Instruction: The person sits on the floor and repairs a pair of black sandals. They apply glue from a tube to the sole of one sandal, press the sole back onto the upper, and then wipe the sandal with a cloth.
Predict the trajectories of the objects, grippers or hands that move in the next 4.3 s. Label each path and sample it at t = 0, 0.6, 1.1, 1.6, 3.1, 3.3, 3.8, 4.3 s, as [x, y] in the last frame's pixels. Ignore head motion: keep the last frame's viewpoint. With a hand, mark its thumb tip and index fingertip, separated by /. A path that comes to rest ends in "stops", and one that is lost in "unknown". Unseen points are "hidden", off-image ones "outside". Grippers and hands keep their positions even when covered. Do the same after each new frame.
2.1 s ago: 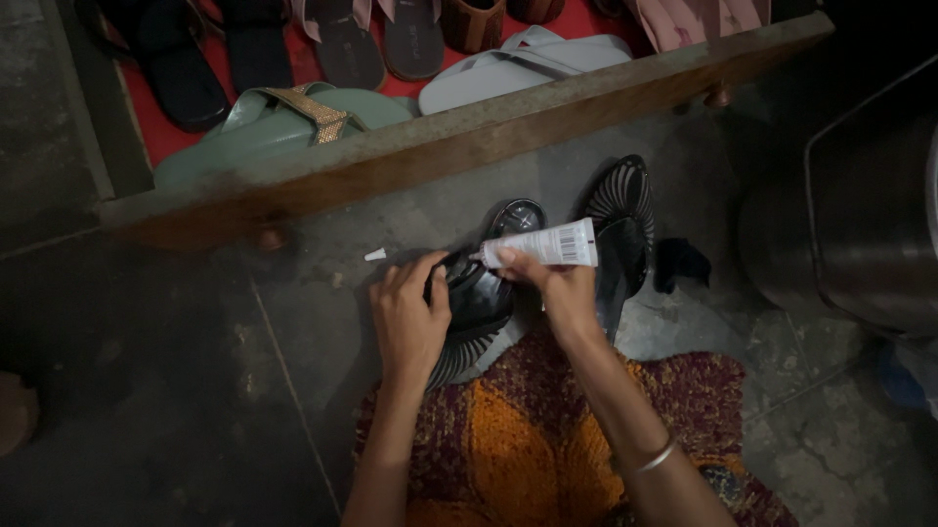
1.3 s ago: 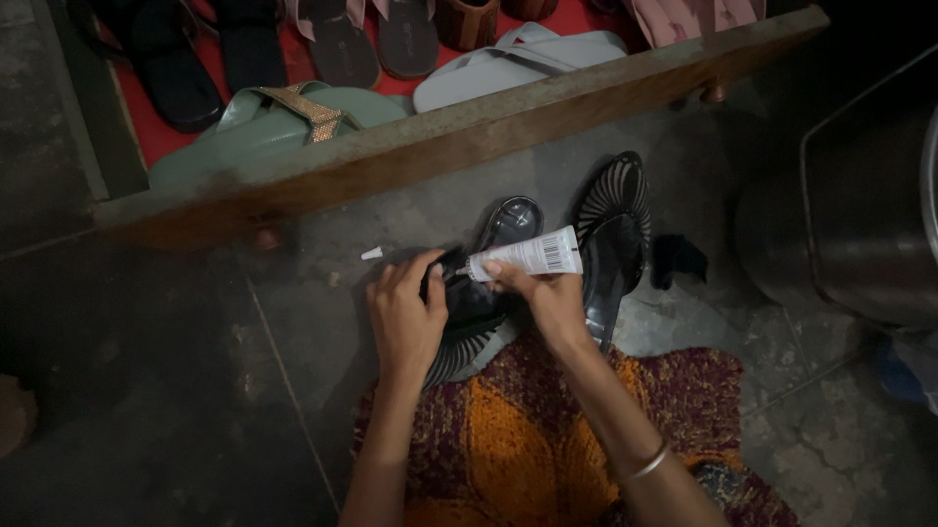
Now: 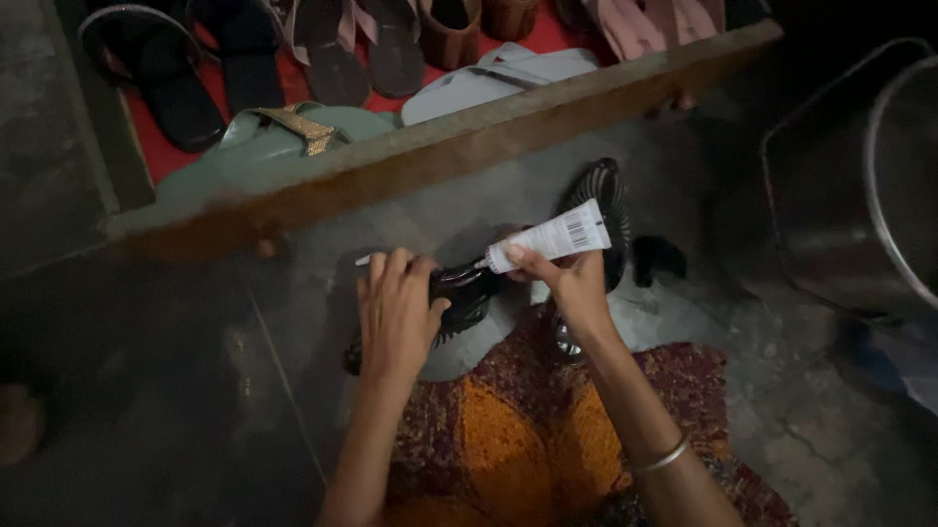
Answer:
white glue tube: [548, 240] [565, 247] [561, 250] [552, 248] [534, 254] [540, 250] [546, 247] [553, 244]
left hand: [447, 304]/[432, 269] [455, 282]/[441, 267] [452, 290]/[449, 267] [447, 288]/[448, 267] [452, 301]/[444, 271] stops
right hand: [516, 251]/[522, 242] [534, 255]/[539, 248] [527, 257]/[532, 251] [517, 259]/[521, 251] [506, 266]/[511, 258] [511, 264]/[521, 258] [516, 260]/[522, 252] [523, 258]/[530, 248]

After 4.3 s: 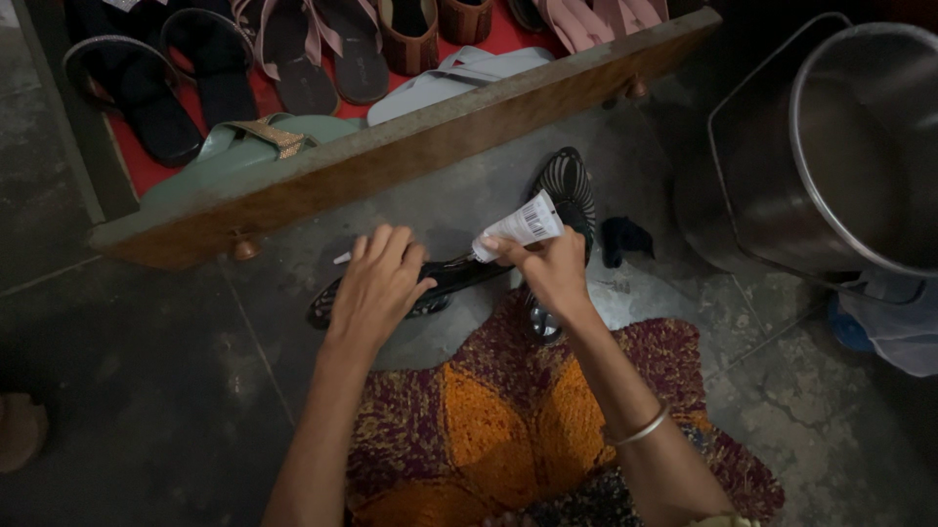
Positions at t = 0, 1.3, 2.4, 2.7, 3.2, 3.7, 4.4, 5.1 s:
white glue tube: [519, 228] [511, 237] [543, 242] [537, 247] [506, 249] [497, 249] [514, 241] [501, 256]
black sandal with striped toe: [421, 285] [422, 282] [423, 279] [432, 285] [433, 298] stops
left hand: [430, 290]/[417, 258] [432, 287]/[423, 251] [442, 276]/[419, 248] [423, 254]/[411, 250] [422, 258]/[419, 252] [419, 255]/[420, 252] [422, 266]/[420, 254] [414, 298]/[421, 284]
right hand: [492, 244]/[498, 235] [480, 250]/[486, 242] [514, 243]/[530, 242] [509, 245]/[516, 237] [478, 252]/[483, 247] [472, 255]/[479, 250] [487, 241]/[497, 236] [473, 266]/[481, 260]

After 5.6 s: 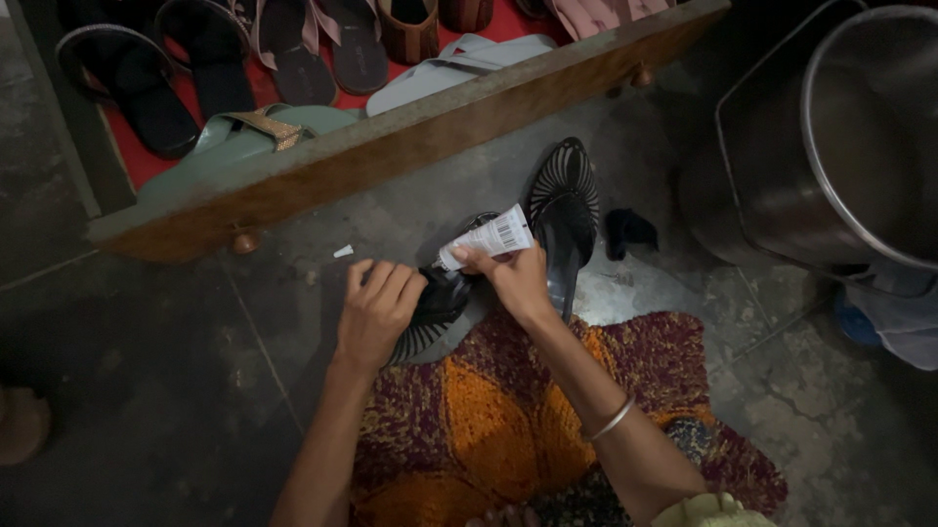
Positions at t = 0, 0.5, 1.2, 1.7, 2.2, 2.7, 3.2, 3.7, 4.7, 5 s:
white glue tube: [487, 242] [498, 250] [500, 249] [499, 250] [491, 241] [522, 238] [460, 246] [267, 323] [261, 372] [261, 372]
black sandal with striped toe: [437, 293] [437, 293] [436, 294] [437, 292] [437, 293] [439, 293] [402, 307] [402, 307] [419, 292] [416, 296]
left hand: [412, 289]/[418, 281] [412, 287]/[416, 284] [414, 283]/[416, 283] [413, 285]/[416, 283] [412, 282]/[416, 281] [418, 278]/[418, 270] [446, 262]/[424, 243] [231, 305]/[251, 320] [419, 256]/[408, 245] [417, 257]/[414, 246]
right hand: [460, 253]/[468, 245] [471, 264]/[481, 256] [474, 262]/[484, 255] [471, 265]/[482, 259] [465, 252]/[474, 244] [499, 239]/[498, 237] [458, 233]/[433, 241] [464, 256]/[490, 261] [463, 289]/[446, 247] [452, 288]/[439, 254]

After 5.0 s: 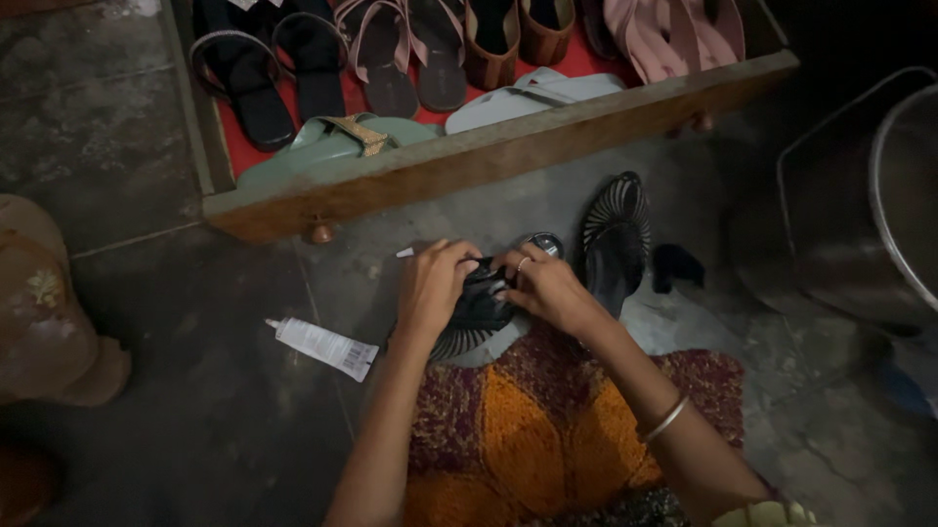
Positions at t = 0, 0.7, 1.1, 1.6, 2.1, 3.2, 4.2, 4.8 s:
black sandal with striped toe: [478, 300] [481, 304] [482, 306] [483, 310] [482, 313] [477, 320] stops
left hand: [474, 264]/[472, 254] [475, 262]/[471, 254] [480, 265]/[476, 258] [478, 276]/[484, 261] [483, 278]/[489, 262] [488, 286]/[489, 280] [491, 281]/[497, 280] [495, 294]/[496, 284]
right hand: [504, 298]/[496, 264] [512, 283]/[501, 267] [508, 283]/[503, 273] [513, 285]/[504, 274] [510, 287]/[504, 273] [516, 311]/[509, 283] [511, 303]/[517, 291] [513, 301]/[513, 291]

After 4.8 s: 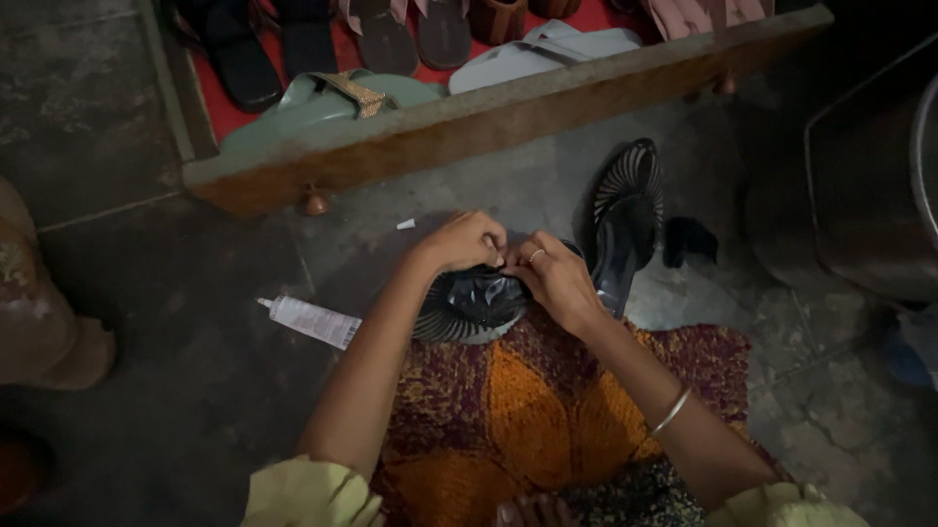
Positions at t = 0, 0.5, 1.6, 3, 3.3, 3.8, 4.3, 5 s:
left hand: [496, 263]/[497, 253] [490, 264]/[497, 255] [483, 267]/[480, 252] [487, 273]/[481, 247] [484, 271]/[481, 247] [471, 281]/[470, 250] [485, 271]/[479, 255] [482, 256]/[488, 253]
right hand: [516, 270]/[516, 260] [508, 280]/[517, 242] [506, 274]/[514, 264] [500, 274]/[505, 259] [501, 274]/[506, 259] [500, 268]/[508, 253] [508, 275]/[502, 244] [502, 278]/[507, 254]

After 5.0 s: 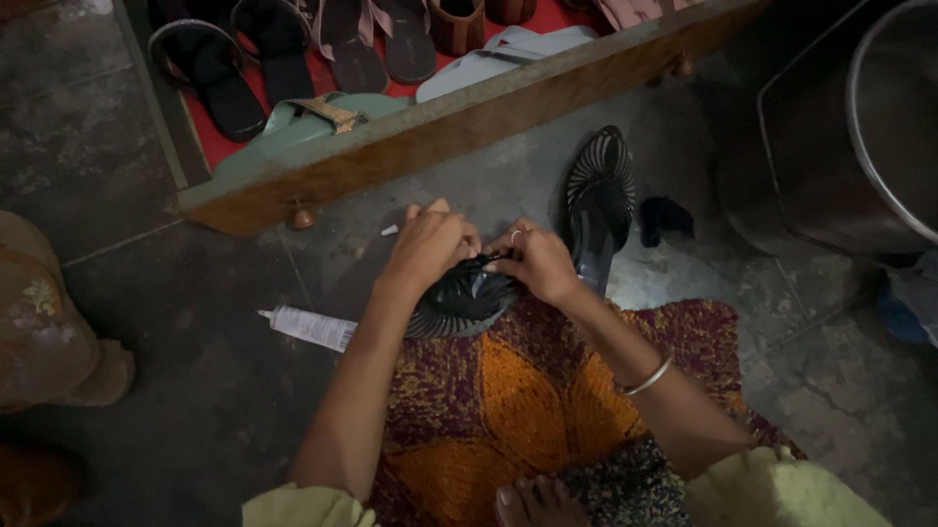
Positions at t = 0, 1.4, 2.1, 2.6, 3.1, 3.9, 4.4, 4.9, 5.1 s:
black sandal with striped toe: [471, 287] [470, 287] [472, 278] [469, 264] [469, 255] [460, 259] stops
left hand: [468, 253]/[473, 250] [476, 254]/[474, 246] [472, 292]/[446, 233] [424, 321]/[412, 247] [404, 255]/[417, 226] stops
right hand: [491, 273]/[494, 249] [471, 272]/[494, 258] [526, 274]/[515, 224] [527, 265]/[514, 219] [520, 256]/[521, 221] [494, 267]/[492, 241] [493, 255]/[488, 238] [490, 263]/[478, 235] [488, 258]/[477, 235]

